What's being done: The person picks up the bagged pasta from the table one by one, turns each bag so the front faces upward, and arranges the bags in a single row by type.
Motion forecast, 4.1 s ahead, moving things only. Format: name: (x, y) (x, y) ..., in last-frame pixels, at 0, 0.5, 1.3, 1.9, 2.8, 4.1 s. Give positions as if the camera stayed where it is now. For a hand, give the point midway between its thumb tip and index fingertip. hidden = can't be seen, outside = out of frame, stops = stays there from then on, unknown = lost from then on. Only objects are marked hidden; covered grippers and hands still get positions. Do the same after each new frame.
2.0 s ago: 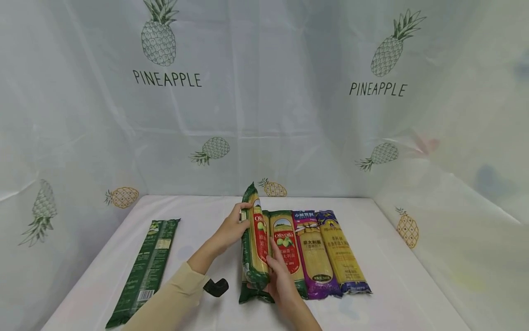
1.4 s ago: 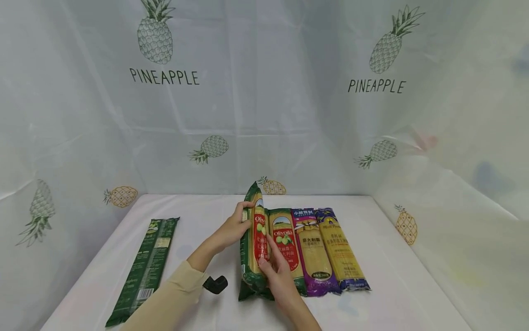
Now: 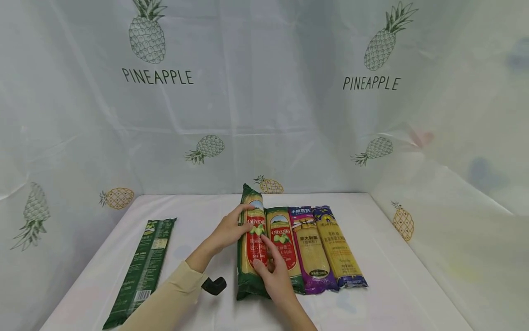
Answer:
green and red Olivoila spaghetti bag: (253, 238) (252, 238) (254, 239) (252, 241) (239, 244) (223, 251)
left hand: (254, 217) (250, 217) (253, 213) (250, 213) (239, 216) (225, 228)
right hand: (257, 248) (263, 250) (262, 248) (260, 249) (249, 252) (228, 260)

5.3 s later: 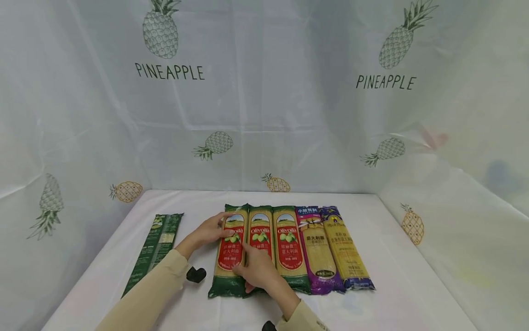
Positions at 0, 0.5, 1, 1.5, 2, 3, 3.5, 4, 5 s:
green and red Olivoila spaghetti bag: (152, 257) (152, 257) (152, 257) (152, 257) (152, 257) (152, 257) (149, 262) (151, 263) (205, 248)
left hand: (233, 225) (233, 225) (234, 226) (230, 227) (202, 223) (150, 229) (153, 230) (157, 230) (205, 207)
right hand: (236, 260) (235, 260) (236, 261) (236, 260) (235, 259) (162, 280) unknown

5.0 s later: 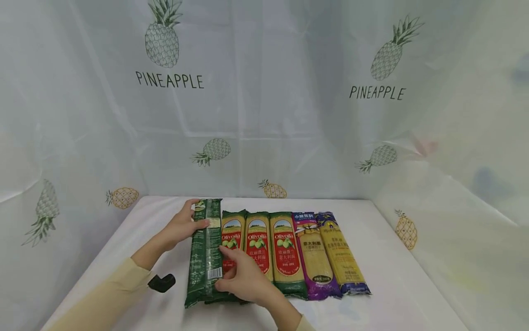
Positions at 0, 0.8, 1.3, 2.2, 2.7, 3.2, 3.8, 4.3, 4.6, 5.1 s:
green and red Olivoila spaghetti bag: (206, 251) (262, 247) (264, 249) (266, 247) stops
left hand: (203, 212) (258, 207) (261, 212) (267, 220) (264, 218) (267, 220) (270, 223) (267, 221) stops
right hand: (214, 270) (276, 255) stops

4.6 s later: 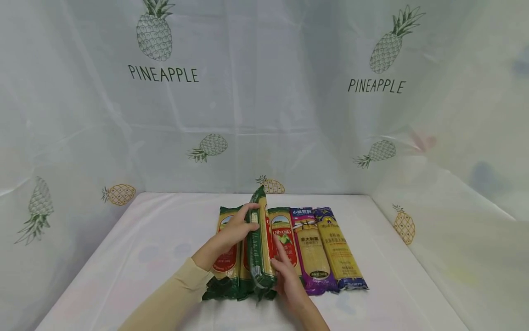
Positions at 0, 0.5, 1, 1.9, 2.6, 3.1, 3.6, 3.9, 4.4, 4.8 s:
green and red Olivoila spaghetti bag: (260, 241) (261, 241) (262, 240) (260, 241) (259, 243) (259, 242) (258, 243) (258, 244) (253, 249) (242, 250)
left hand: (260, 216) (261, 216) (264, 217) (261, 219) (259, 218) (261, 216) (260, 215) (259, 215) (254, 218) (243, 219)
right hand: (274, 248) (270, 250) (269, 251) (271, 248) (269, 251) (269, 252) (268, 252) (266, 253) (264, 253) (250, 255)

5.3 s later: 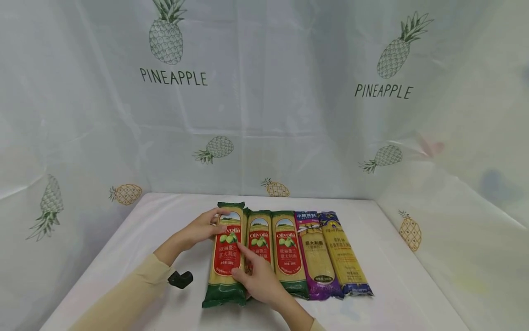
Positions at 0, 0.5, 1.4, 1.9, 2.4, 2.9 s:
green and red Olivoila spaghetti bag: (227, 252) (210, 250) (193, 253) (196, 253) (199, 253) hidden
left hand: (228, 223) (212, 220) (196, 227) (201, 227) (204, 228) unknown
right hand: (232, 260) (212, 256) (193, 260) (195, 264) (197, 264) unknown

